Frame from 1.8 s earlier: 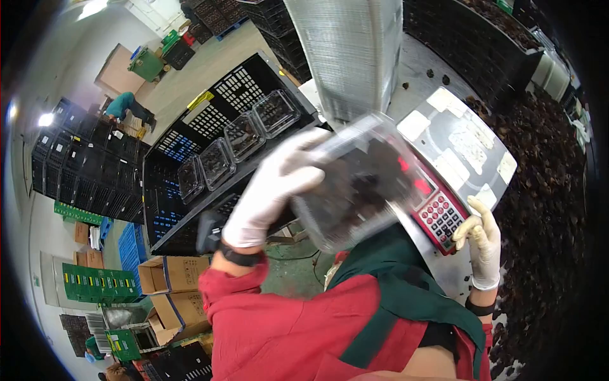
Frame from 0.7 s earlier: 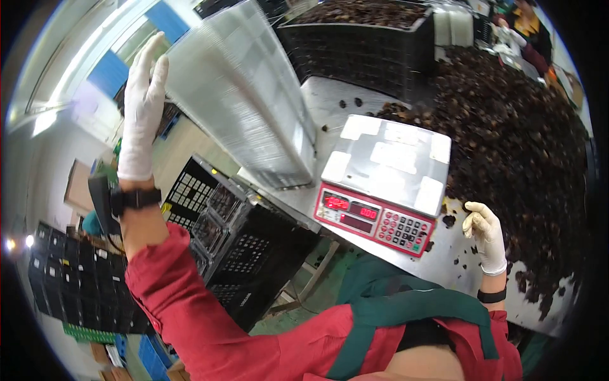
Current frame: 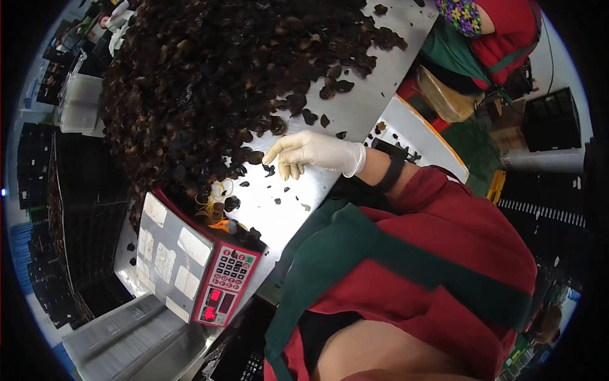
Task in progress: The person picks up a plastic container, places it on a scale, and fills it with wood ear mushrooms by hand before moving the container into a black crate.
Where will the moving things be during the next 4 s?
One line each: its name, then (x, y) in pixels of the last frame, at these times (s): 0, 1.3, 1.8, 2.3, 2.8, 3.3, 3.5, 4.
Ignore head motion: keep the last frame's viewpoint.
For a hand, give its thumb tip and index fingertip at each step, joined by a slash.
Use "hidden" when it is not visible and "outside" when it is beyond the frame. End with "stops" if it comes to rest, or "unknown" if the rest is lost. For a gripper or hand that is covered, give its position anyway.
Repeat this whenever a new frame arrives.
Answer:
open clear plastic clamshell container: hidden hidden hidden hidden (109, 254) (161, 250) stops
right hand: (279, 159)/(267, 164) (268, 99)/(276, 88) (282, 92)/(278, 85) (277, 89)/(275, 83) (281, 103)/(275, 85) (272, 89)/(271, 85) (326, 73)/(321, 77) (331, 91)/(326, 65)

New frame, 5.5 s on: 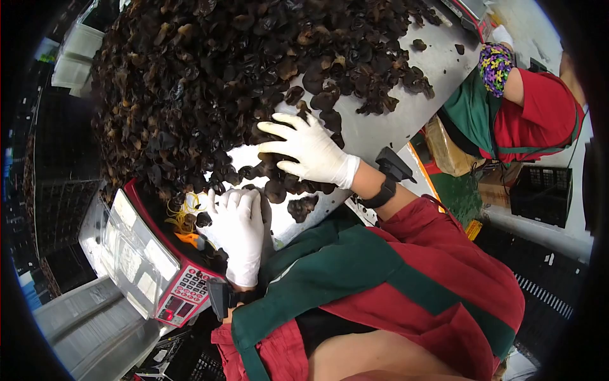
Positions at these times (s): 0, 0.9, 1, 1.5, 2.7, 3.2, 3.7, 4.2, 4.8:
left hand: (255, 196)/(254, 194) (273, 215)/(267, 193) (271, 217)/(258, 192) (268, 222)/(253, 194) (256, 228)/(246, 206) (256, 228)/(245, 205) (251, 225)/(243, 204) (247, 169)/(246, 147) (233, 199)/(225, 192)
right hand: (280, 163)/(262, 147) (293, 72)/(288, 62) (294, 76)/(292, 70) (315, 84)/(314, 79) (291, 75)/(285, 64) (292, 96)/(275, 88) (306, 95)/(298, 94) (303, 134)/(294, 117) (300, 108)/(294, 96)

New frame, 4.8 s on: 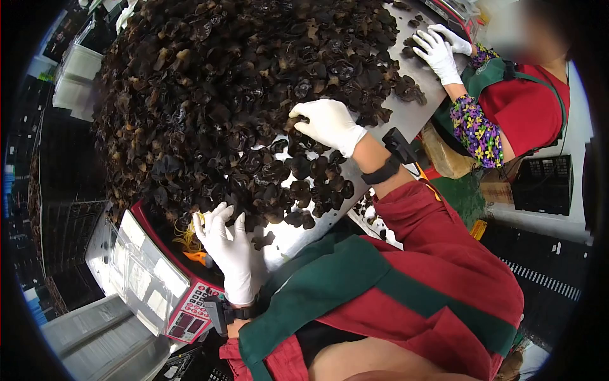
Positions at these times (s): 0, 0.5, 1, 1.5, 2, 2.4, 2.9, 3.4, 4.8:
handful of wood ear mushrooms: hidden hidden hidden hidden hidden (306, 164) (303, 161) (247, 207) (150, 288)
small dark mushroom piece: hidden (290, 133) (399, 182) hidden hidden hidden hidden hidden hidden
left hand: (238, 217)/(231, 211) (237, 226)/(234, 216) (239, 226)/(235, 220) (255, 235)/(249, 216) (282, 238)/(285, 222) (293, 230)/(296, 216) (260, 231)/(256, 223) (213, 285)/(202, 264) (152, 306)/(139, 296)
right hand: (297, 126)/(291, 115) (279, 119)/(279, 118) (395, 168)/(396, 168) (326, 206)/(313, 178) (298, 201)/(291, 183) (296, 169)/(300, 166) (296, 134)/(277, 144) (229, 185)/(214, 200) (293, 212)/(287, 199)

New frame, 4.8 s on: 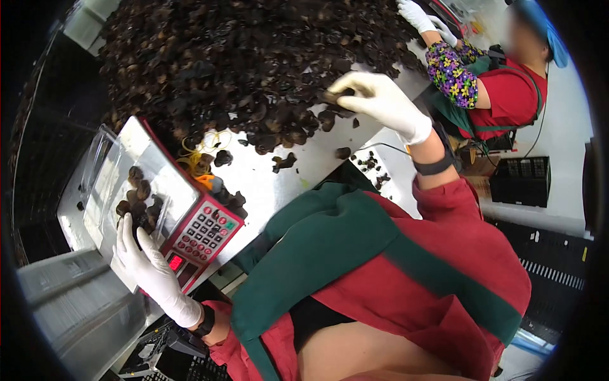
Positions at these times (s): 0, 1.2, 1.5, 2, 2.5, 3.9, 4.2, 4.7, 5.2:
handful of wood ear mushrooms: hidden hidden (288, 86) (286, 82) (119, 179) (141, 196) stops
left hand: (140, 230)/(123, 218) (288, 176)/(288, 165) (284, 178)/(285, 168) (139, 212)/(127, 202) (110, 189)/(104, 186) (113, 217)/(111, 208) (111, 229)/(105, 223) (155, 188)/(148, 169) (261, 201)/(253, 179)
right hand: (341, 105)/(334, 96) (268, 126)/(259, 115) (275, 76)/(272, 69) (274, 45)/(260, 53) (99, 150)/(101, 171) (229, 110)/(223, 113) (317, 87)/(309, 89) (343, 94)/(335, 94) (294, 146)/(277, 165)

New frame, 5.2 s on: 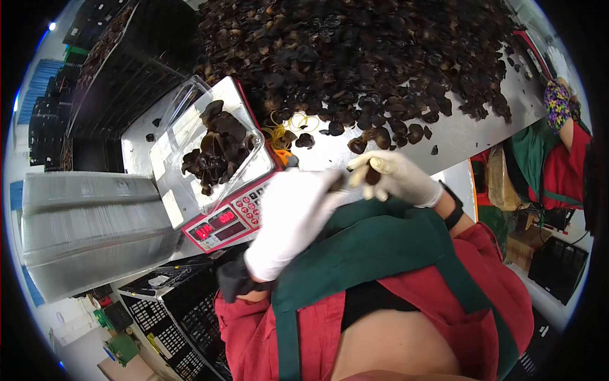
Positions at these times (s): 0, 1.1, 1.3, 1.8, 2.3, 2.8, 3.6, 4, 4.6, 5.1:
large brown mushroom piece: hidden hidden hidden hidden hidden hidden (327, 155) (365, 153) hidden hidden
left hand: (329, 193)/(330, 172) (190, 143)/(185, 138) (184, 146)/(176, 148) (184, 163)/(177, 161) (200, 167)/(193, 154) (185, 155)/(184, 154) (317, 160)/(312, 166) (354, 167)/(354, 168) (363, 185)/(365, 178) (367, 183)/(369, 178)
right hand: (375, 155)/(353, 166) (444, 142)/(445, 137) (423, 140)/(424, 133) (410, 128)/(409, 120) (410, 125)/(409, 117) (410, 113)/(411, 106) (363, 165)/(352, 125) (368, 150)/(358, 137) (421, 98)/(421, 92) (415, 115)/(416, 108)

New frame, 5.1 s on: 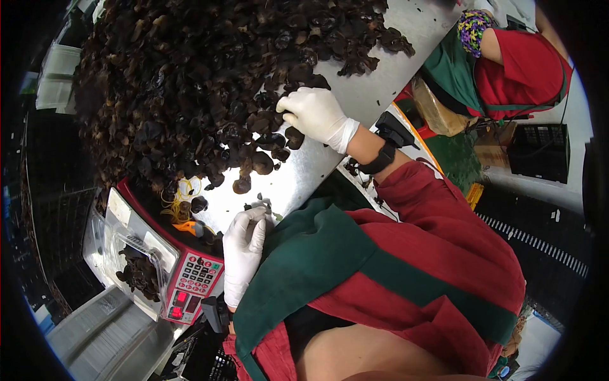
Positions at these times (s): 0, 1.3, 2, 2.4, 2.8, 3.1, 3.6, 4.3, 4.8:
handful of wood ear mushrooms: hidden hidden (207, 97) (117, 217) (140, 274) (140, 263) stops
left hand: (263, 222)/(263, 215) (261, 232)/(261, 224) (145, 300)/(135, 294) (140, 303)/(124, 298) (143, 301)/(123, 298) (140, 306)/(124, 302) (133, 284)/(132, 285) (129, 285)/(129, 286) (155, 303)/(140, 292)
right hand: (285, 118)/(282, 110) (216, 168)/(191, 142) (175, 89)/(180, 88) (87, 241)/(91, 236) (148, 291)/(118, 291) (131, 272)/(101, 265) (254, 129)/(240, 116) (275, 165)/(259, 145) (255, 158)/(248, 151)

